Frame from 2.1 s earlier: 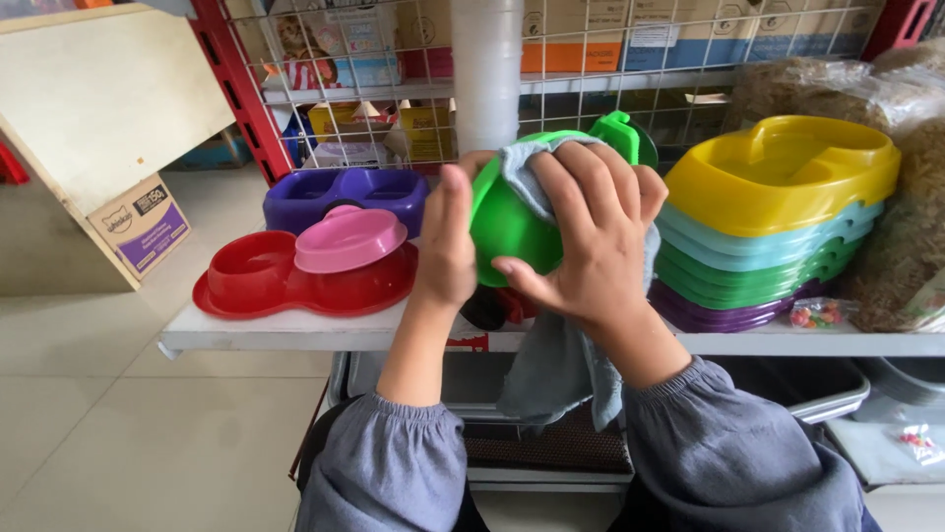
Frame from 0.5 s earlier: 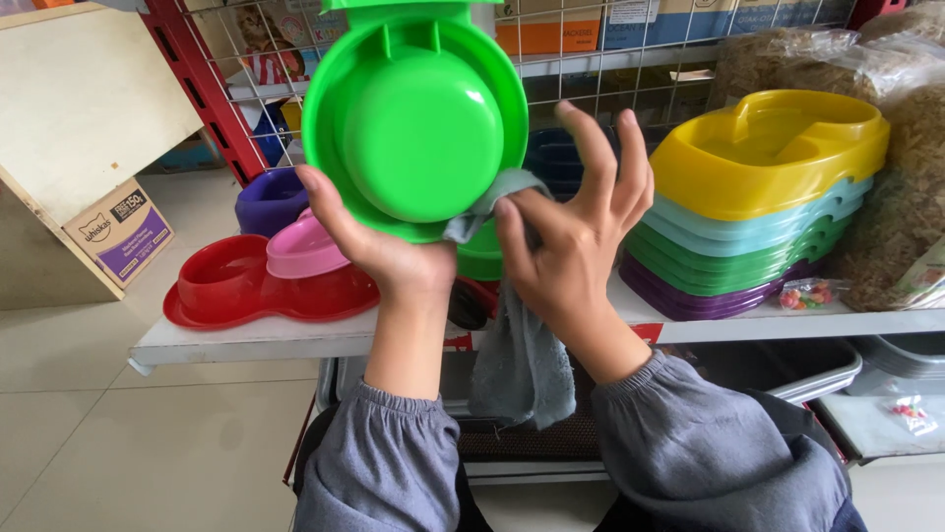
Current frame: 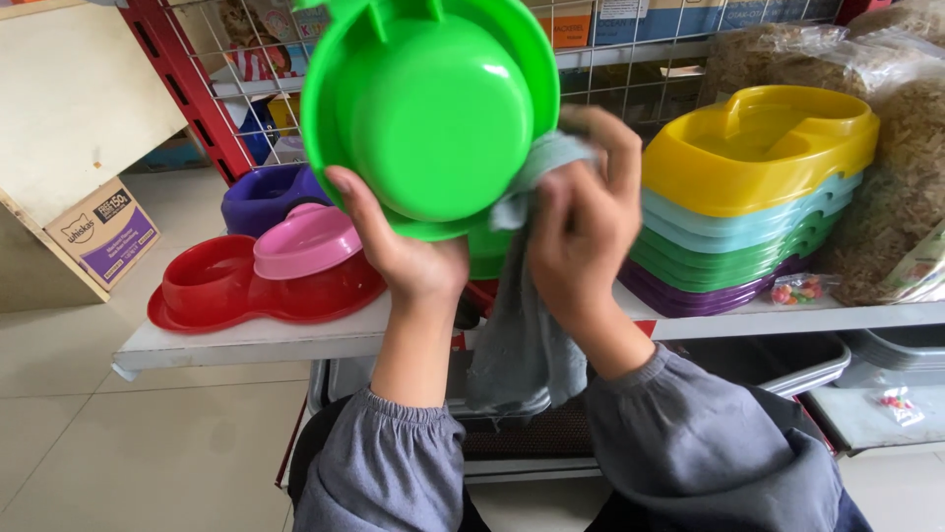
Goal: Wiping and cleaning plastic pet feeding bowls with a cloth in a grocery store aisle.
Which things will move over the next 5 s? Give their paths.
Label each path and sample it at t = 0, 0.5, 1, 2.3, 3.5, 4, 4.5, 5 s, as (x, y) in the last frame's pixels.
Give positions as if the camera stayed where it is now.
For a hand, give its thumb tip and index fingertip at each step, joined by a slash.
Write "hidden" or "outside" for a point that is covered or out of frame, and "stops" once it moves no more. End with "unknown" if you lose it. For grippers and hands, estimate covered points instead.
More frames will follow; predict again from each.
green clamp-on pet bowl: (433, 112) (435, 133) (451, 136) (438, 142) (449, 138) (485, 146) (443, 140) (458, 142)
grey-blue cleaning cloth: (520, 303) (565, 264) (561, 277) (545, 286) (497, 360) (548, 275) (500, 292) (594, 245)
left hand: (333, 184)/(353, 112) (333, 180)/(369, 105) (359, 173)/(406, 116) (345, 174)/(396, 117) (339, 178)/(412, 142) (393, 165)/(454, 130) (349, 165)/(408, 112) (346, 165)/(408, 113)
right hand: (542, 170)/(530, 165) (565, 138)/(579, 68) (562, 161)/(592, 114) (505, 188)/(521, 109) (440, 263)/(473, 268) (572, 153)/(564, 110) (532, 185)/(506, 151) (641, 117)/(620, 140)

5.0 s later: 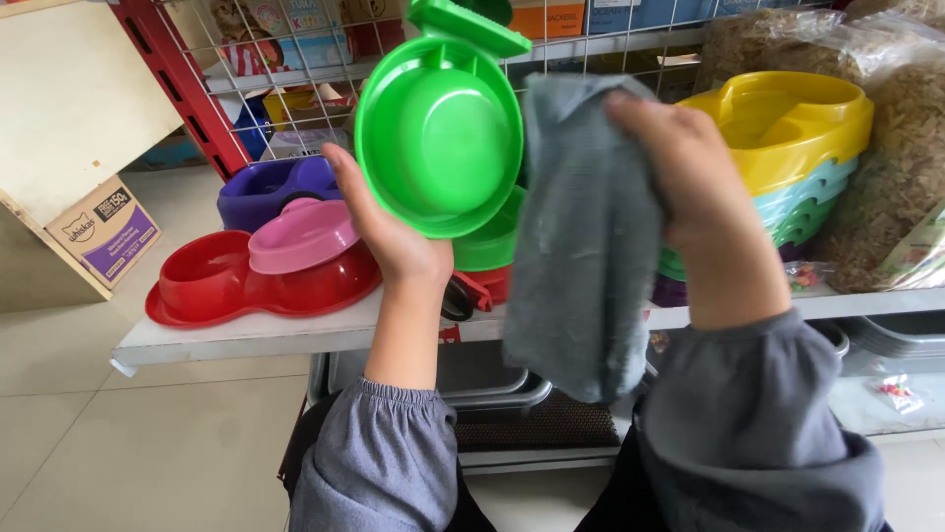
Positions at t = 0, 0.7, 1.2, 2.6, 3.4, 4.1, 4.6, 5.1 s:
green clamp-on pet bowl: (440, 136) (499, 169) (504, 185) (382, 124) (417, 122) (449, 149) (521, 147) (517, 128)
grey-blue cleaning cloth: (582, 236) (643, 110) (590, 143) (492, 198) (561, 157) (557, 266) (546, 327) (524, 315)
left hand: (326, 162)/(389, 107) (418, 160)/(485, 170) (409, 160)/(485, 173) (272, 182)/(318, 109) (289, 164)/(349, 96) (351, 175)/(414, 185) (502, 217)/(491, 230) (560, 212)/(515, 190)
right hand: (625, 105)/(606, 130) (548, 153)/(549, 110) (503, 213)/(532, 141) (466, 213)/(475, 212) (538, 179)/(533, 188) (534, 157)/(525, 133) (607, 138)/(485, 149) (553, 155)/(533, 151)

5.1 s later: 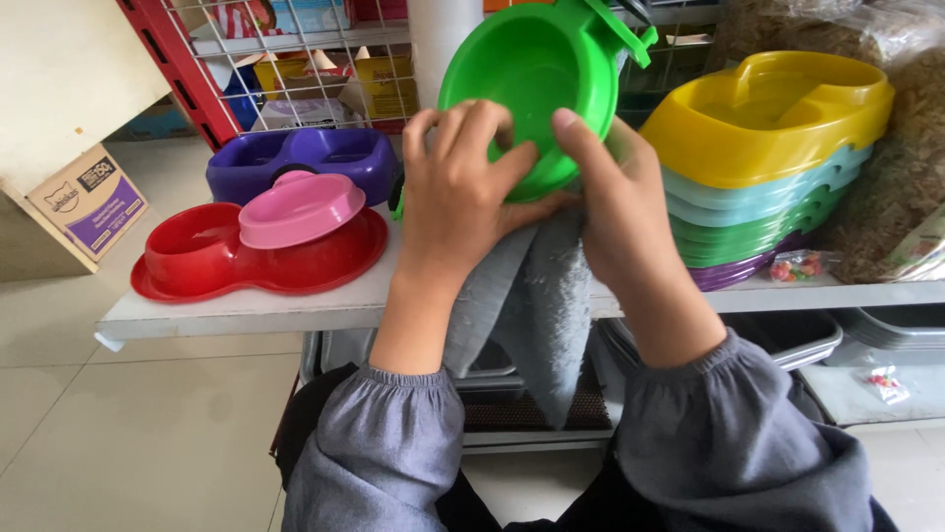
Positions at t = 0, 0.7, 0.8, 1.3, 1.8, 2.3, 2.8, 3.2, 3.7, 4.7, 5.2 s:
green clamp-on pet bowl: (532, 96) (703, 50) (689, 57) (549, 185) (539, 208) (551, 158) (556, 178) (556, 173) (542, 178) (574, 150) (527, 182)
grey-blue cleaning cloth: (532, 296) (606, 250) (612, 259) (610, 305) (616, 311) (642, 235) (647, 208) (666, 174) (608, 205) (609, 215) (603, 190)
left hand: (573, 189)/(526, 164) (564, 192)/(534, 190) (567, 193)/(529, 201) (528, 134)/(505, 101) (522, 180)/(522, 165) (544, 102)/(533, 117) (530, 120)/(528, 162) (510, 100)/(524, 150) (500, 102)/(513, 133) (524, 103)/(538, 143) (499, 75)/(520, 106)
right hand: (571, 126)/(547, 122) (774, 93)/(743, 71) (755, 105)/(737, 59) (597, 181)/(598, 137) (582, 174)/(587, 139) (668, 137)/(736, 33) (748, 102)/(757, 46) (729, 139)/(836, 7) (509, 221)/(567, 123) (492, 243)/(485, 243) (497, 239)/(488, 154)

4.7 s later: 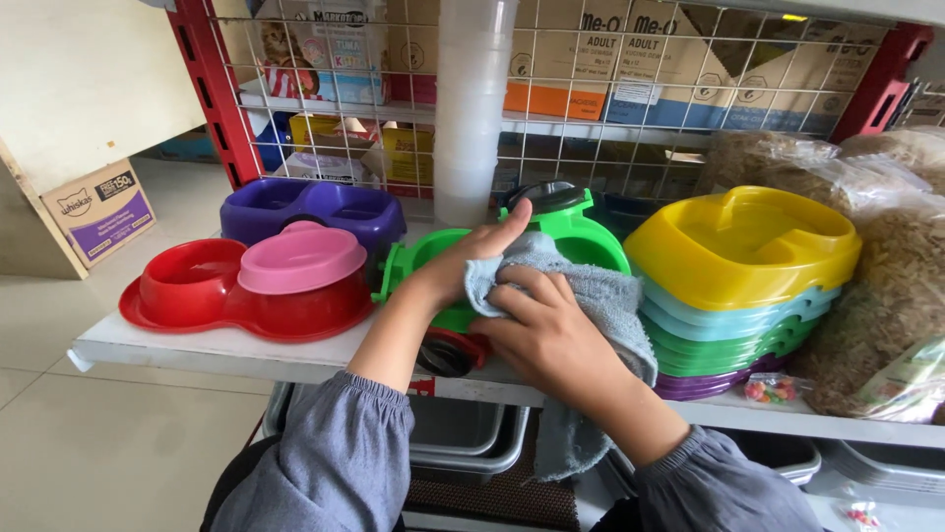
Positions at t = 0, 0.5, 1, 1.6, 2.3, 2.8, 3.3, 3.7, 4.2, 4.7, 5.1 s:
green clamp-on pet bowl: (573, 248) (524, 272) (525, 275) (528, 255) (510, 252) (529, 251) (528, 259) (540, 262) (542, 267) (524, 268) (547, 269)
grey-blue cleaning cloth: (598, 318) (594, 294) (588, 291) (591, 285) (572, 277) (553, 313) (552, 309) (557, 326) (586, 404) (570, 371) (549, 382)
left hand: (531, 203)/(541, 234) (511, 178)/(528, 200) (527, 243)/(532, 230) (527, 276)/(543, 221) (505, 235)/(508, 230) (518, 219)/(530, 216) (523, 207)/(539, 218) (519, 217)/(533, 224) (527, 217)/(536, 222) (522, 208)/(532, 217) (529, 209)/(536, 221)
right hand: (483, 326)/(477, 325) (488, 323)/(491, 244) (494, 326)/(511, 249) (498, 320)/(543, 209) (514, 323)/(541, 255) (504, 351)/(510, 277) (504, 320)/(560, 207) (485, 349)/(511, 258) (504, 350)/(526, 315) (531, 296)/(568, 231) (485, 344)/(514, 247)

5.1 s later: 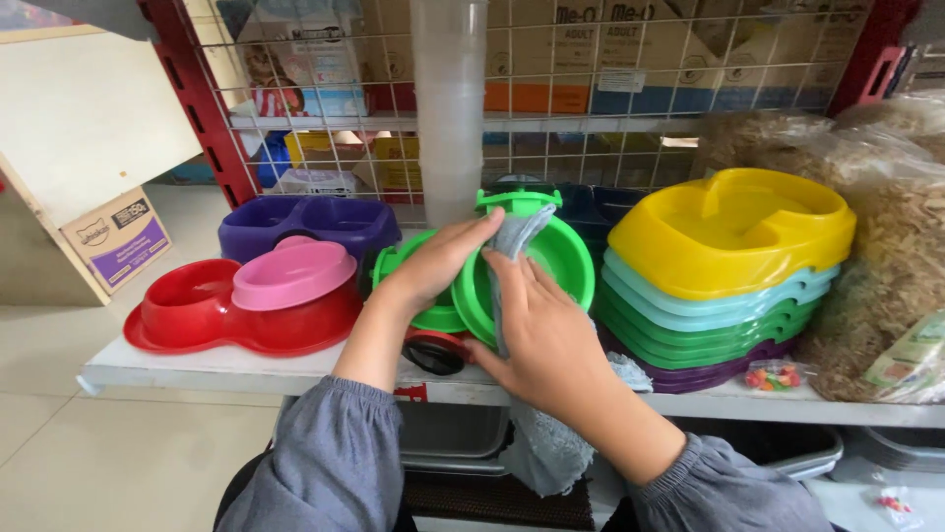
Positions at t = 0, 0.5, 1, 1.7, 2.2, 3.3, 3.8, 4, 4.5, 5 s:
green clamp-on pet bowl: (526, 269) (523, 268) (526, 267) (518, 263) (509, 260) (489, 238) (506, 215) (518, 203) (507, 191) (550, 225)
grey-blue cleaning cloth: (534, 384) (542, 404) (548, 415) (544, 416) (534, 388) (547, 367) (532, 388) (528, 395) (536, 347) (514, 383)
left hand: (500, 211)/(514, 221) (501, 216)/(517, 228) (502, 217)/(521, 233) (487, 209)/(507, 221) (480, 212)/(505, 224) (476, 205)/(492, 210) (493, 219)/(500, 199) (484, 223)/(491, 197) (491, 210)/(485, 181) (520, 241)/(517, 240)
right hand: (470, 349)/(489, 250) (485, 351)/(485, 287) (476, 346)/(499, 304) (491, 344)/(485, 302) (482, 321)/(529, 283) (482, 335)/(536, 211) (467, 337)/(538, 250) (484, 338)/(505, 270) (579, 279)/(598, 205) (467, 332)/(515, 247)

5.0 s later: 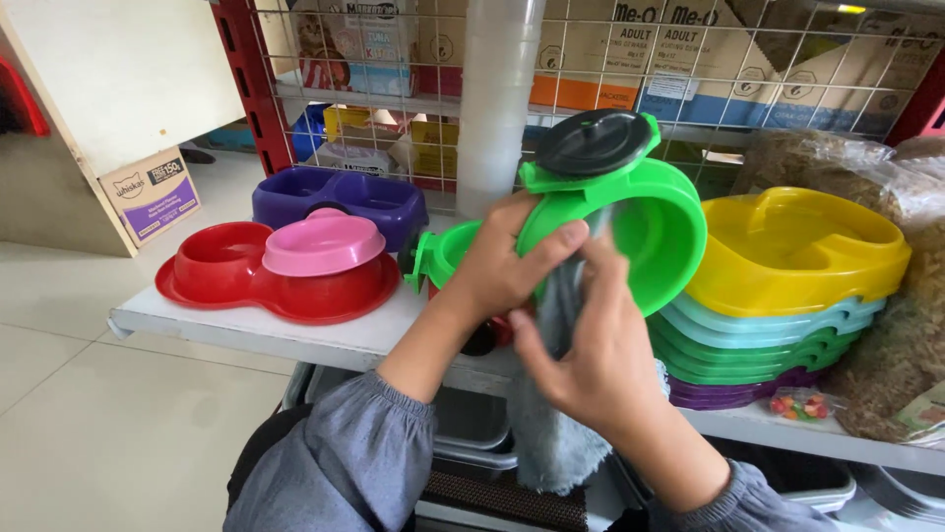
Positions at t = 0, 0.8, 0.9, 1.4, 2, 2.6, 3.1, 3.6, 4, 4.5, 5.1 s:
green clamp-on pet bowl: (617, 222) (574, 210) (578, 205) (598, 210) (575, 197) (564, 184) (566, 184) (544, 162) (587, 175) (593, 185) (555, 180)
grey-blue cleaning cloth: (558, 377) (558, 406) (558, 404) (558, 381) (556, 390) (561, 372) (568, 369) (566, 366) (569, 384) (570, 381) (584, 350)
left hand: (586, 234)/(578, 234) (564, 221)/(561, 210) (561, 216)/(558, 203) (564, 227)/(575, 202) (535, 206)/(546, 185) (531, 193)/(537, 176) (542, 201)/(543, 185) (510, 176)/(514, 164) (552, 193)/(561, 190) (559, 193)/(567, 188) (522, 158)/(536, 178)
right hand: (514, 320)/(575, 240) (537, 313)/(522, 290) (545, 321)/(541, 291) (535, 301)/(588, 231) (528, 320)/(537, 270) (519, 295)/(574, 248) (524, 283)/(593, 224) (514, 280)/(581, 219) (512, 318)/(551, 230) (517, 294)/(568, 207) (575, 233)/(639, 181)

